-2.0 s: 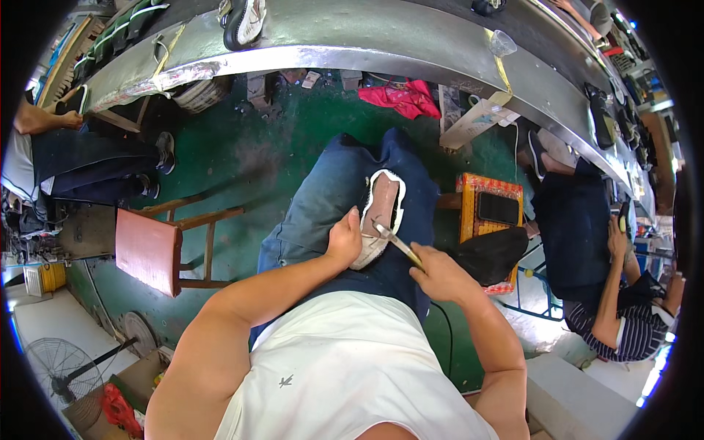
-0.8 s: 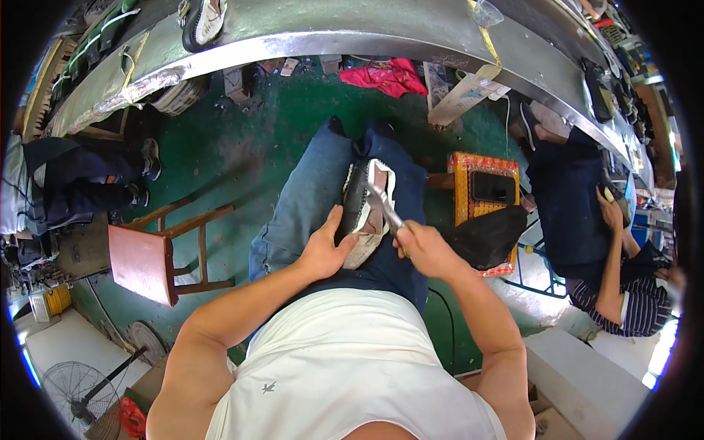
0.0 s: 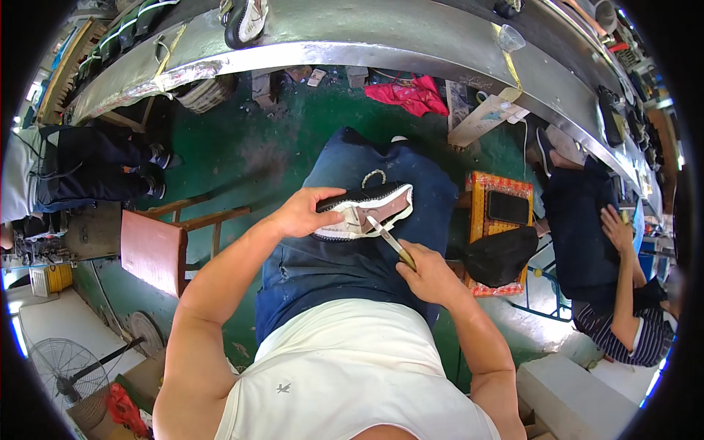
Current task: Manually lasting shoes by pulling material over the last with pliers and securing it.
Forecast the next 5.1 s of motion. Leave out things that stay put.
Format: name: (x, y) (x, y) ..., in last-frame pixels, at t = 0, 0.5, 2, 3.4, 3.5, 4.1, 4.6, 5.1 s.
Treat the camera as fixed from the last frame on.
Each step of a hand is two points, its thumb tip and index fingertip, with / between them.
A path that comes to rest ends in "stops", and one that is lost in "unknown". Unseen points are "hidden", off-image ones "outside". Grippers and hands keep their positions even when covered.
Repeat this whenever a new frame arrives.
metal lasting pliers: (391, 241) (381, 221) (368, 224) (413, 248) (412, 245) (403, 238) (430, 236) (407, 237)
black loafer with olive lining: (363, 211) (366, 203) (366, 211) (398, 226) (401, 225) (388, 219) (396, 219) (396, 225)
left hand: (341, 218)/(344, 193) (345, 207)/(350, 184) (343, 215)/(342, 188) (374, 230)/(378, 227) (377, 232)/(380, 230) (380, 222)/(373, 195) (392, 226)/(402, 202) (384, 244)/(373, 207)
right hand: (399, 267)/(400, 247) (393, 244)/(397, 230) (370, 242)/(375, 237) (423, 276)/(423, 259) (424, 272)/(425, 257) (407, 262)/(412, 257) (431, 255)/(423, 261) (412, 252)/(419, 249)

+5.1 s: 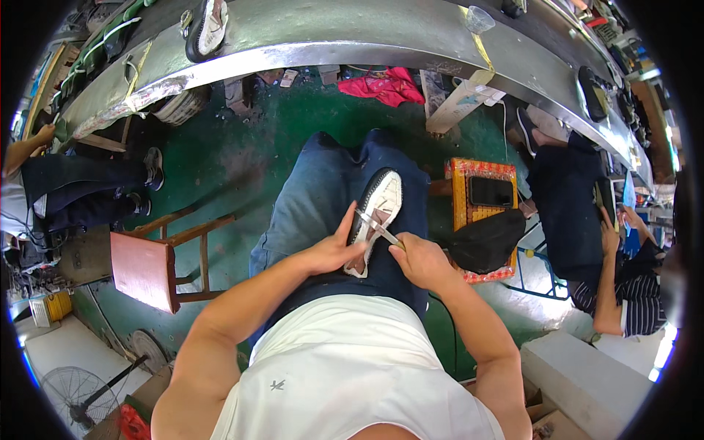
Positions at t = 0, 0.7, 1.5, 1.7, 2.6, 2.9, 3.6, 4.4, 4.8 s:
metal lasting pliers: (384, 232) (403, 221) (410, 181) (400, 184) (375, 238) (369, 237) (359, 219) (362, 202) (372, 191)
black loafer with olive lining: (373, 220) (347, 20) outside stops
black loafer with olive lining: (207, 27) (207, 27) (207, 27) (188, 44) (342, 231) (338, 230) (332, 224) stops
left hand: (362, 241)/(347, 204) (329, 26)/(325, 8) (210, 9)/(203, 2) (203, 16)/(200, 20) (336, 201)/(341, 169) (330, 195)/(335, 167) (320, 196)/(328, 169) (330, 204)/(333, 166) (318, 219)/(320, 175)
right hand: (390, 247)/(398, 243) (406, 246)/(403, 240) (414, 198)/(401, 196) (411, 205)/(399, 202) (374, 269)/(369, 258) (367, 260)/(358, 256) (369, 239)/(369, 223) (368, 230)/(373, 224) (365, 224)/(371, 215)

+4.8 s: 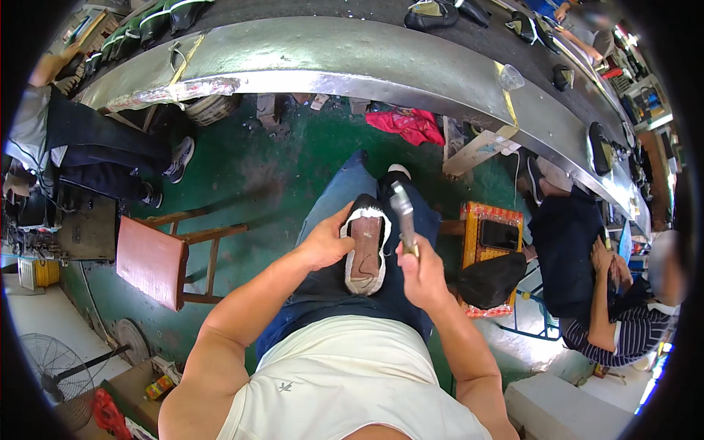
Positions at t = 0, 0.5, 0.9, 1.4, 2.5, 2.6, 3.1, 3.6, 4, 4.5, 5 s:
metal lasting pliers: (406, 223) (394, 247) (414, 234) (413, 236) (407, 269) (407, 268) (408, 262) (400, 253) (395, 260) (402, 246) (421, 228)
black loafer with olive lining: (365, 245) (367, 246) (381, 247) (383, 251) (390, 248) (390, 248) (391, 252) (390, 252) (383, 247) (386, 242) (389, 242)
left hand: (351, 242)/(357, 202) (356, 235)/(368, 219) (374, 238)/(368, 231) (372, 256)/(382, 241) (380, 282)/(370, 239) (379, 282)/(369, 238) (373, 280)/(378, 241) (368, 274)/(379, 243) (356, 235)/(367, 240) (361, 232)/(366, 231) (383, 246)/(386, 224)
right hand: (398, 251)/(400, 244) (371, 274)/(399, 246) (398, 262)/(409, 246) (402, 267)/(414, 248) (421, 290)/(421, 275) (423, 288)/(425, 274) (432, 283)/(439, 278) (438, 266)/(442, 264) (411, 280)/(417, 272) (417, 268)/(419, 245) (424, 251)/(428, 251)

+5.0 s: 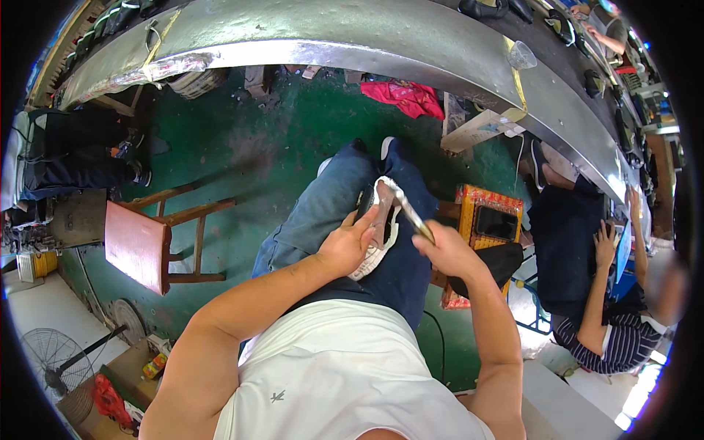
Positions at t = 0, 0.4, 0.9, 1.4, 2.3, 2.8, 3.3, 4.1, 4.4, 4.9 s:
metal lasting pliers: (411, 214) (391, 208) (393, 239) (423, 259) (398, 263) (394, 254) (410, 244) (416, 220) (405, 224) (394, 251)
black loafer with olive lining: (376, 225) (375, 224) (375, 232) (385, 219) (386, 240) (379, 234) stops
left hand: (368, 232)/(373, 207) (369, 239)/(375, 213) (358, 251)/(347, 227) (352, 252)/(353, 205) (365, 238)/(363, 236) (365, 231)/(363, 207) (374, 241)/(366, 202) (378, 244)/(391, 217) (377, 245)/(359, 205) (365, 258)/(363, 211)
right hand: (413, 240)/(418, 240) (400, 223)/(408, 228) (398, 250)/(400, 267) (425, 274)/(411, 275) (403, 293)/(406, 290) (401, 276)/(408, 271) (410, 265)/(414, 255) (416, 230)/(416, 246) (406, 244)/(412, 252) (400, 270)/(406, 272)

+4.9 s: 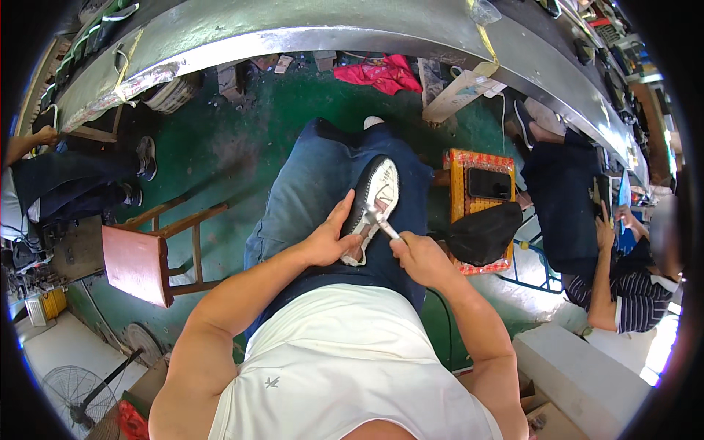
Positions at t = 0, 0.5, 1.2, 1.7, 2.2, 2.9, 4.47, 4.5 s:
metal lasting pliers: (386, 227) (419, 224) (541, 50) (541, 62) outside outside (403, 215) (403, 212)
black loafer with olive lining: (371, 209) (352, 116) outside outside outside stops
black ankle boot with white edge: hidden hidden outside outside outside (202, 15) (183, 13) (183, 13)
black ankle boot with white insole: hidden hidden outside outside outside outside (291, 1) (284, 3)
left hand: (358, 238)/(349, 190) (314, 107)/(371, 119) outside outside outside (153, 25)/(159, 24) (280, 46)/(296, 8) (260, 52)/(280, 15)
right hand: (395, 245)/(402, 247) (423, 235)/(412, 244) (540, 65)/(552, 63) (537, 68)/(550, 68) outside outside (391, 230)/(385, 228) (390, 230)/(385, 228)

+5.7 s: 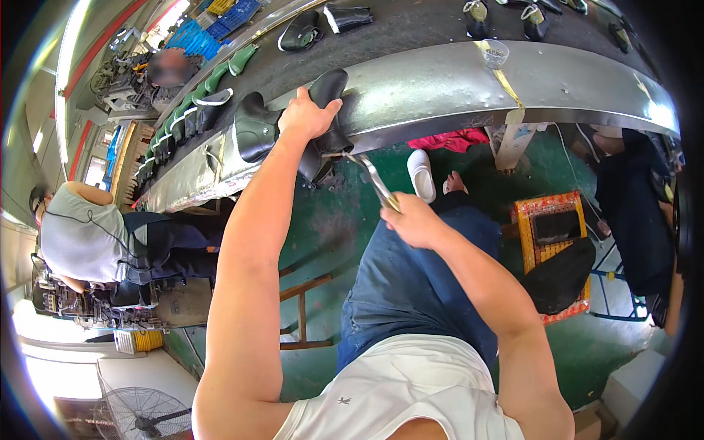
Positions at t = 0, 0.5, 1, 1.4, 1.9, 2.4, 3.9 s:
metal lasting pliers: (378, 185) (474, 254) (486, 246) (491, 272) (445, 292) (456, 272) (467, 277)
black ankle boot with white insole: (323, 123) (332, 131) (444, 260) (445, 260) (415, 280) (425, 281) (432, 273)
left hand: (340, 104)/(301, 94) (351, 115)/(320, 97) (415, 290)/(442, 283) (465, 233)/(453, 204) (408, 273)/(421, 227) (429, 261)/(430, 221) (435, 244)/(441, 220)
right hand: (386, 214)/(393, 217) (470, 271)/(463, 270) (478, 256)/(476, 258) (484, 289)/(481, 282) (449, 323)/(449, 300) (456, 299)/(456, 293) (466, 294)/(472, 296)

